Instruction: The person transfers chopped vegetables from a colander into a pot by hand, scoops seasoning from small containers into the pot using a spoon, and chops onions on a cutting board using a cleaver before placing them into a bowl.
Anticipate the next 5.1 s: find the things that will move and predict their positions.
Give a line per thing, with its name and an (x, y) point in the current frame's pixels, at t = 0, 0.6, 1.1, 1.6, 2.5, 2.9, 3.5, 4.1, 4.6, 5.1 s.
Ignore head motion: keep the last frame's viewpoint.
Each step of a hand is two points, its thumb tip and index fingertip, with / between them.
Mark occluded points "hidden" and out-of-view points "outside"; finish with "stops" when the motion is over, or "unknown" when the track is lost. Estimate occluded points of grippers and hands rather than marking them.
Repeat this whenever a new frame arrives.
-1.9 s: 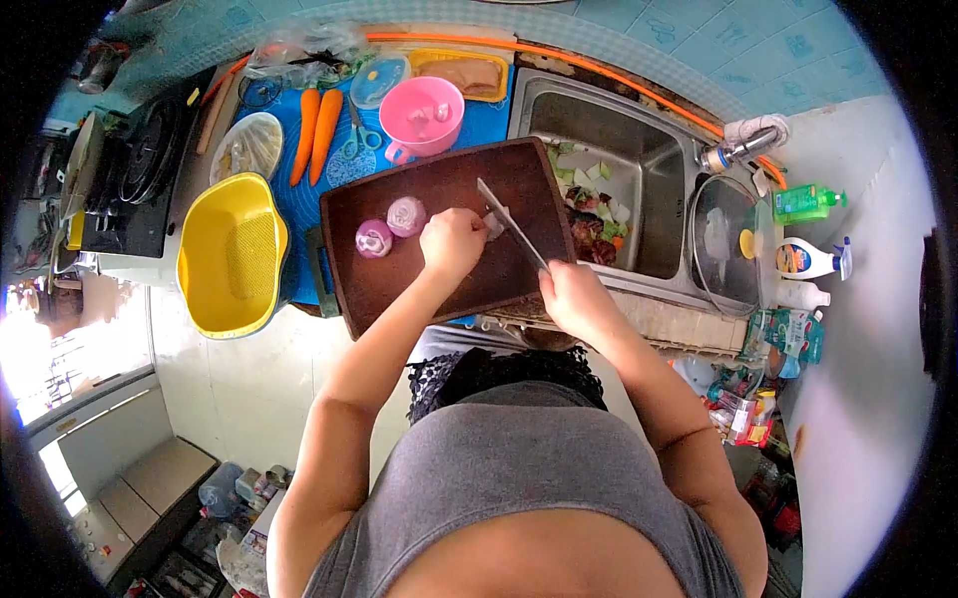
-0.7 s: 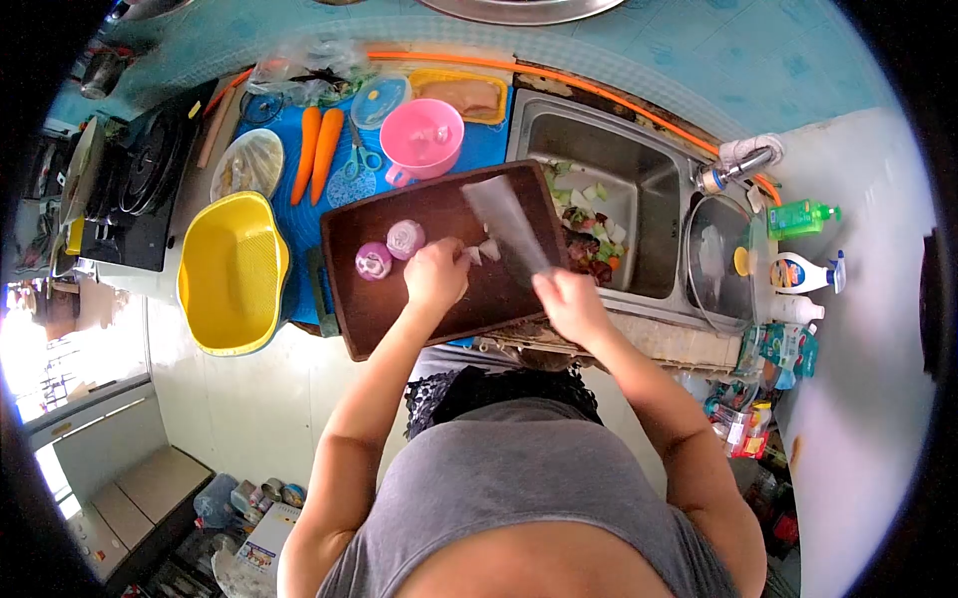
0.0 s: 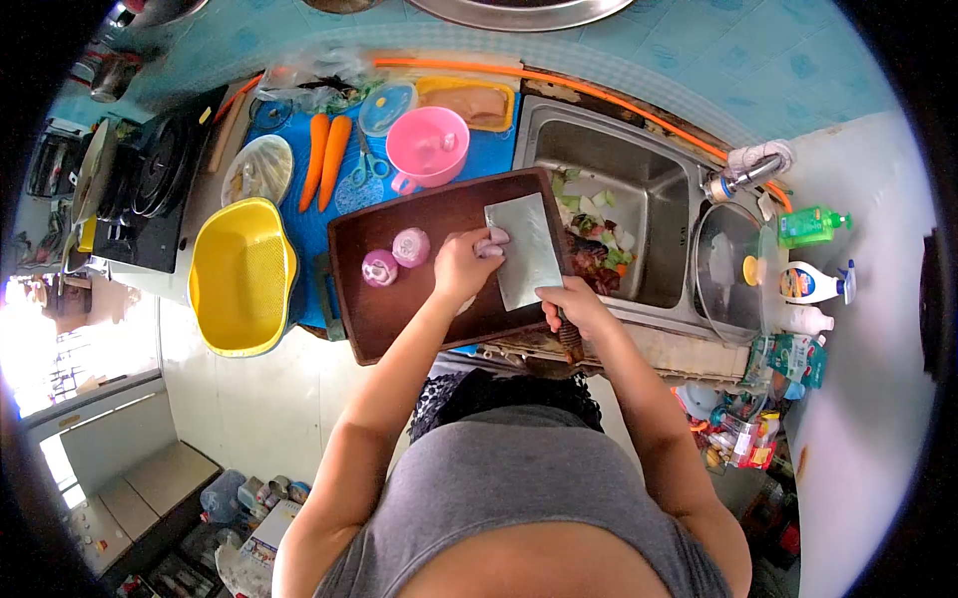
steel cleaver: (527, 254) (484, 144) (547, 243) (531, 259) (500, 279) (489, 268) (501, 261) (480, 311) (469, 286) (482, 313)
peeled onion half: (465, 303) (465, 303) (465, 303) (465, 303) (476, 276) (475, 273) (460, 284) (450, 301) stops
chopped onion pieces: (491, 242) (434, 141) (431, 149) stops
left hand: (498, 258)/(490, 234) (429, 133)/(425, 125) (474, 242)/(470, 230) (430, 210)/(422, 209) (465, 265)/(460, 281) (464, 262)/(460, 281) (459, 285)/(435, 282) (465, 301)/(447, 296) (455, 309)/(441, 299) (456, 310)/(445, 306)
right hand: (540, 290)/(546, 304) (503, 185)/(511, 192) (566, 289)/(567, 293) (536, 314)/(543, 313) (535, 308)/(532, 332) (515, 296)/(526, 322) (515, 312)/(524, 318) (526, 344)/(529, 338) (508, 314)/(520, 329) (521, 335)/(534, 346)

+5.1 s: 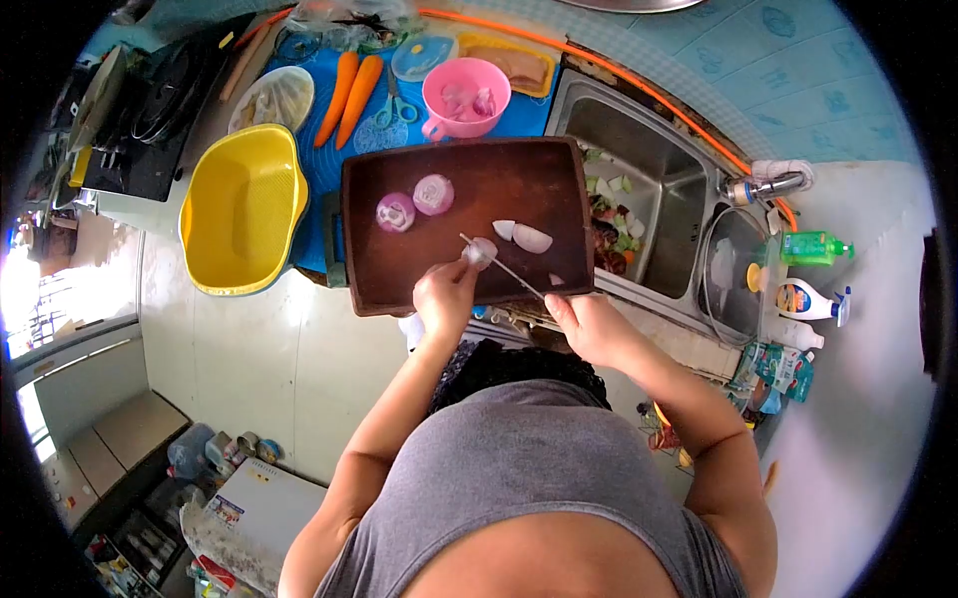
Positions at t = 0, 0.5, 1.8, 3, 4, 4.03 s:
steel cleaver: (509, 271) (503, 257) (598, 239) (601, 228) (612, 230) (613, 231)
peeled onion half: (479, 253) (477, 252) (534, 236) stops
left hand: (475, 267)/(462, 262) (470, 268)/(466, 264) (509, 245)/(510, 221) (436, 231)/(437, 225) (450, 230)/(452, 227) (455, 232)/(458, 228)
right hand: (550, 297)/(557, 313) (545, 290)/(542, 299) (634, 274)/(620, 320) (626, 267)/(615, 303) (629, 278)/(616, 305) (629, 279)/(616, 305)

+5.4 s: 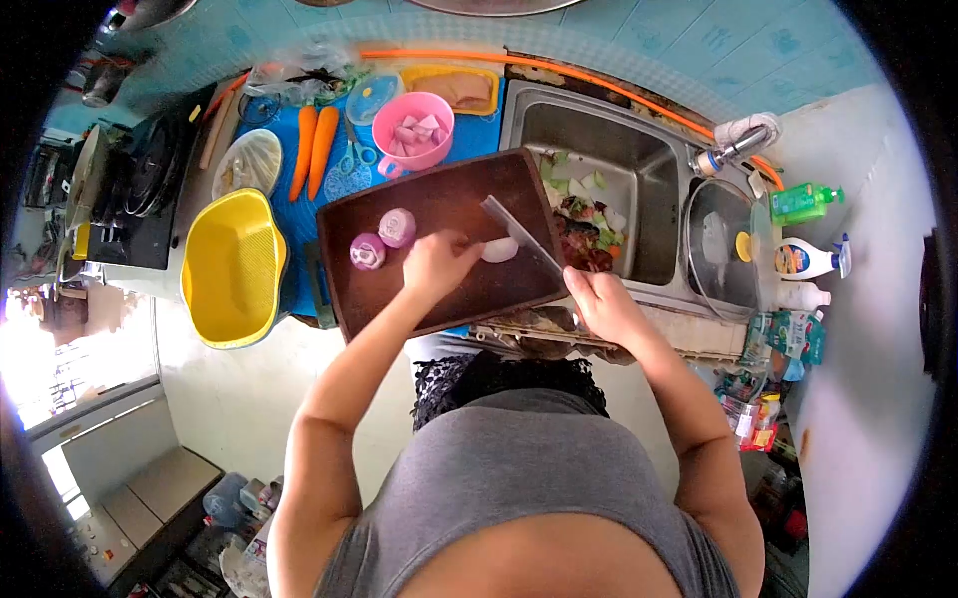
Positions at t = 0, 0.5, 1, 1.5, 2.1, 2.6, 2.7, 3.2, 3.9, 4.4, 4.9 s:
steel cleaver: (525, 238) (499, 243) (504, 252) (508, 221) (515, 255) (465, 133) (493, 135) (494, 209) (439, 221) (420, 223) (463, 235)
peeled red onion: (397, 227) (397, 227) (397, 227) (397, 227) (397, 227) (397, 227) (397, 227) (428, 226) (446, 237) (436, 248) (445, 252)
peeled onion half: (498, 250) (501, 251) (497, 256) (492, 256) (493, 234) (423, 131) hidden hidden hidden hidden hidden
left hand: (480, 249)/(462, 245) (485, 256)/(474, 252) (481, 264)/(477, 267) (479, 266)/(463, 253) (511, 245)/(485, 236) (428, 129)/(418, 119) (423, 118)/(419, 107) (443, 248)/(413, 223) (433, 233)/(429, 252) (436, 240)/(424, 254) (437, 257)/(430, 269)
right hand: (567, 270)/(578, 300) (540, 267)/(557, 287) (539, 277)/(560, 315) (552, 257)/(551, 301) (550, 264)/(533, 302) (494, 130)/(492, 166) (528, 149)/(525, 181) (521, 254)/(536, 278) (471, 260)/(490, 276) (455, 260)/(469, 268) (503, 273)/(519, 281)

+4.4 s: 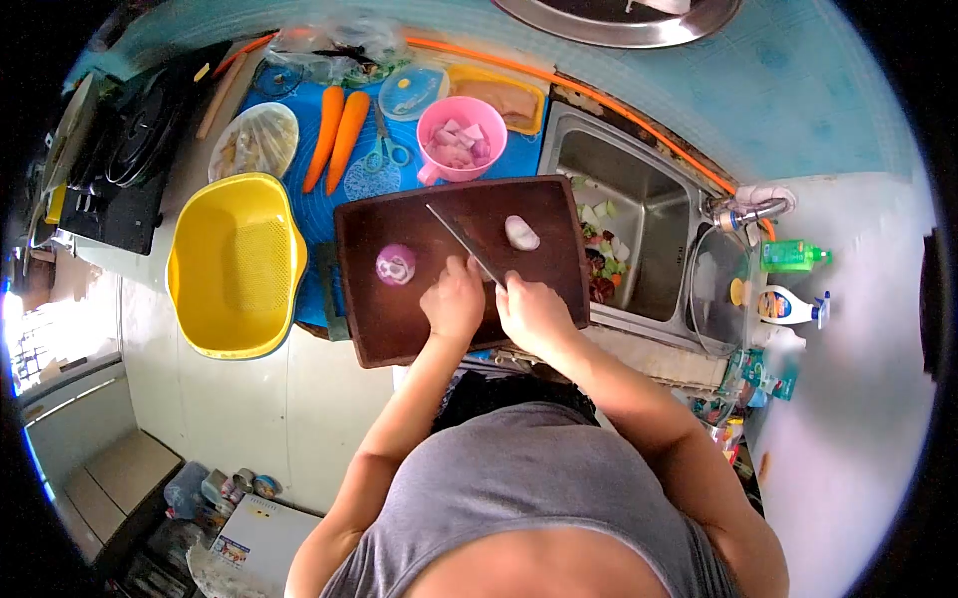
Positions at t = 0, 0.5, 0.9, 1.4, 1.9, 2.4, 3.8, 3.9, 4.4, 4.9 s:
steel cleaver: (467, 247) (518, 269) (527, 271) (512, 281) (484, 262) (505, 265) (505, 316) (506, 317) (495, 299) (567, 298)
peeled red onion: (473, 271) (481, 275) (486, 279) (483, 277) (478, 276) (458, 281) (469, 299) (470, 299) (465, 291) (503, 276)
left hand: (475, 263)/(460, 276) (476, 282)/(463, 291) (488, 294)/(476, 301) (477, 280)/(469, 290) (479, 279)/(468, 290) (465, 302)/(439, 293) (463, 307)/(459, 311) (463, 308)/(459, 311) (458, 299)/(452, 302) (491, 271)/(492, 260)
right hand: (503, 291)/(514, 300) (554, 312)/(564, 319) (559, 316)/(569, 330) (547, 323)/(561, 337) (520, 305)/(531, 320) (540, 312)/(548, 322) (546, 358)/(559, 367) (550, 361)/(562, 369) (533, 340)/(539, 346) (589, 343)/(595, 353)

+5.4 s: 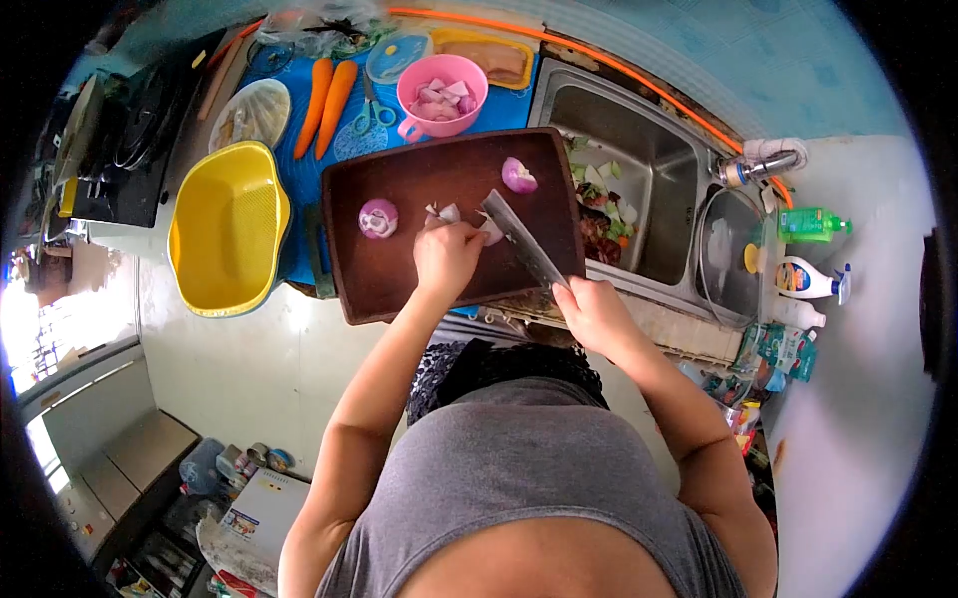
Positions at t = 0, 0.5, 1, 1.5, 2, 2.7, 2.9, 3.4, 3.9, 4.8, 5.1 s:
steel cleaver: (522, 241) (520, 237) (498, 245) (564, 258) (493, 247) (566, 135) (605, 197) (544, 214) (530, 216) (514, 209) (498, 205)
peeled red onion: (489, 232) (487, 233) (482, 233) (477, 235) (475, 216) (458, 99) hidden hidden hidden hidden hidden
red onion half: (518, 176) (518, 176) (518, 176) (518, 176) (518, 176) (518, 176) (519, 176) (500, 203) (499, 215) stops
left hand: (480, 235)/(474, 237) (478, 242)/(472, 238) (476, 245)/(471, 246) (480, 277)/(446, 204) (494, 223)/(470, 189) (463, 81)/(462, 68) (514, 157)/(521, 131) (501, 226)/(496, 210) (487, 218)/(469, 197) (481, 212)/(472, 222) (482, 213)/(471, 227)
right hand: (556, 287)/(567, 302) (546, 282)/(556, 295) (537, 290)/(549, 300) (582, 300)/(589, 328) (495, 286)/(498, 305) (581, 186)/(589, 202) (613, 251)/(614, 263) (570, 266)/(579, 281) (568, 263)/(581, 278) (559, 248)/(576, 263) (549, 245)/(565, 258)

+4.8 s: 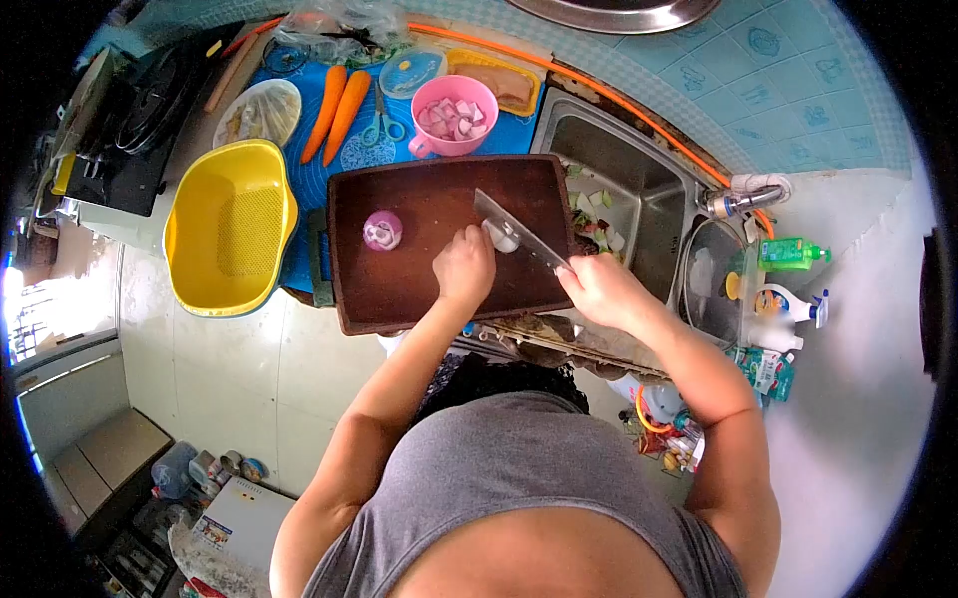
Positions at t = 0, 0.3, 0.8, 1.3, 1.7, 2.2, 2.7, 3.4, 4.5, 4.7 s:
steel cleaver: (521, 232) (506, 227) (512, 217) (529, 250) (513, 239) (507, 233) (484, 233) (556, 242) (526, 238) (527, 230)
red onion half: (501, 235) (498, 235) (488, 250) (489, 238) (490, 235) (483, 242) (483, 242) (517, 238) (514, 232) (505, 231)
left hand: (486, 232)/(476, 242) (485, 233)/(474, 246) (468, 242)/(462, 227) (491, 259)/(471, 246) (493, 251)/(479, 244) (474, 259)/(469, 253) (472, 260)/(466, 253) (513, 237)/(508, 225) (506, 248)/(502, 247) (505, 243)/(502, 236)
right hand: (562, 271)/(576, 286) (552, 267)/(565, 280) (549, 263)/(558, 274) (561, 297)/(572, 310) (556, 280)/(568, 288) (545, 274)/(557, 286) (523, 272)/(534, 282) (579, 295)/(585, 307) (545, 289)/(552, 300) (546, 280)/(551, 292)

